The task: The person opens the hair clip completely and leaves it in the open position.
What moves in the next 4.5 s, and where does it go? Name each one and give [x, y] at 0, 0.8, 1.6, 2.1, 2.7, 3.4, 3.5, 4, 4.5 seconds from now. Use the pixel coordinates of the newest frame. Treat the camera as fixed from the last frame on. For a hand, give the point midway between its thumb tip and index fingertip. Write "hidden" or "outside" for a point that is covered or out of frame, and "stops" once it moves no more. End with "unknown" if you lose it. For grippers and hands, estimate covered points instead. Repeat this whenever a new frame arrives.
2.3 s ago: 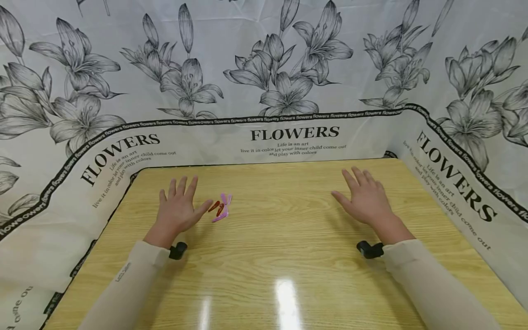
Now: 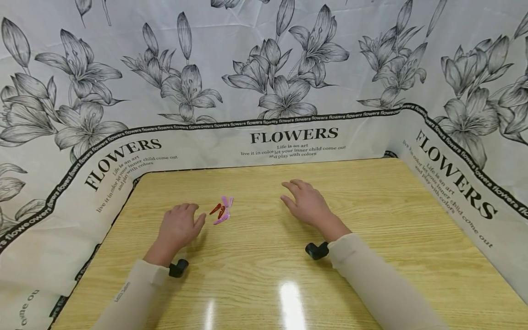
left hand: [210, 211] [212, 220] [214, 225] [215, 225] [215, 224] [217, 223] [217, 223] [220, 223] [222, 222]
right hand: [290, 190] [276, 197] [261, 207] [253, 210] [245, 213] [237, 215] stops

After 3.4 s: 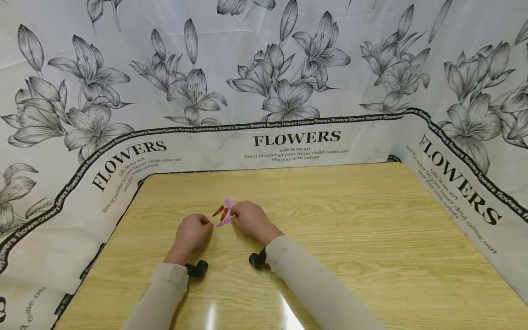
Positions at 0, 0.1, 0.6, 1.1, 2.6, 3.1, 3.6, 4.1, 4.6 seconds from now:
pink snap hair clip: [224, 222] [224, 222] [223, 222] [223, 221] [231, 217] [243, 213] [253, 211] stops
left hand: [220, 225] [220, 225] [223, 225] [225, 224] [233, 218] [246, 214] [256, 212] stops
right hand: [240, 216] [239, 216] [237, 217] [235, 216] [244, 217] [257, 213] [267, 212] stops

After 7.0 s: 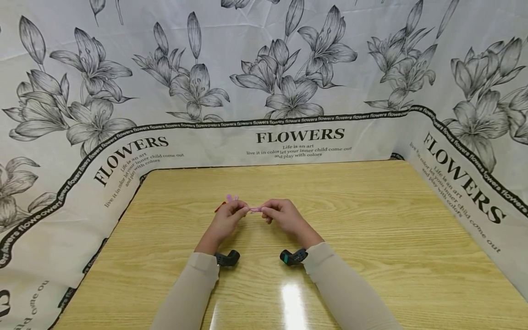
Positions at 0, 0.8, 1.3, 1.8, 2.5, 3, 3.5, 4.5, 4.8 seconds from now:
pink snap hair clip: [256, 210] [259, 210] [261, 211] [263, 212] [272, 210] [274, 211] [277, 213] stops
left hand: [257, 208] [261, 209] [263, 211] [264, 211] [274, 209] [275, 210] [279, 213] [284, 213] [284, 214]
right hand: [269, 209] [272, 209] [274, 209] [275, 209] [285, 208] [286, 209] [289, 211] stops

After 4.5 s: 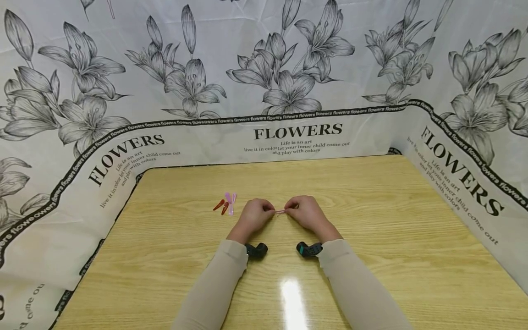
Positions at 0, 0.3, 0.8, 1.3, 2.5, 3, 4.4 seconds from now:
left hand: [283, 210] [283, 211] [283, 211] [283, 212] [269, 202] [260, 202] [241, 210]
right hand: [292, 209] [292, 209] [292, 209] [293, 209] [280, 202] [271, 203] [255, 204]

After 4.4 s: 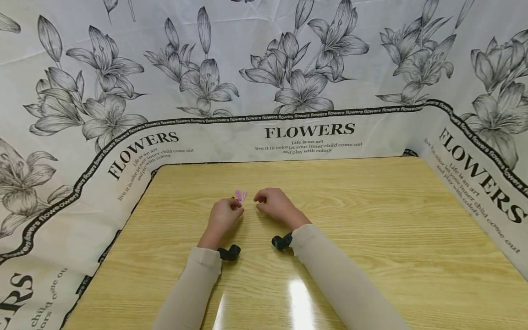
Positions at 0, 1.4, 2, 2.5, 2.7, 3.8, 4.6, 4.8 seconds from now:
right hand: [264, 203] [252, 200] [249, 201] [248, 203] [248, 203] [255, 204] [259, 203] [261, 202]

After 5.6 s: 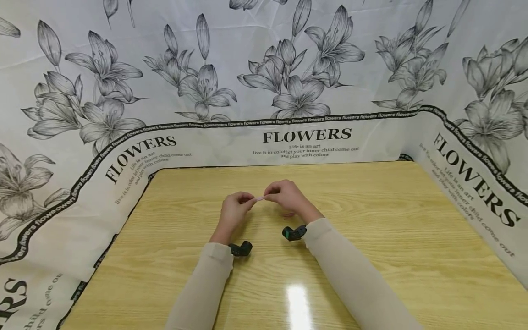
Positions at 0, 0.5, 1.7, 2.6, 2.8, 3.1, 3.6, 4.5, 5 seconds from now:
pale pink snap hair clip: [260, 199] [264, 201] [267, 201] [267, 202] [266, 201] [265, 202] [266, 202] [268, 201] [271, 204]
left hand: [264, 198] [268, 201] [270, 201] [270, 202] [270, 202] [269, 202] [269, 202] [272, 202] [274, 205]
right hand: [273, 197] [276, 200] [279, 200] [279, 202] [278, 202] [278, 202] [278, 202] [282, 202] [284, 204]

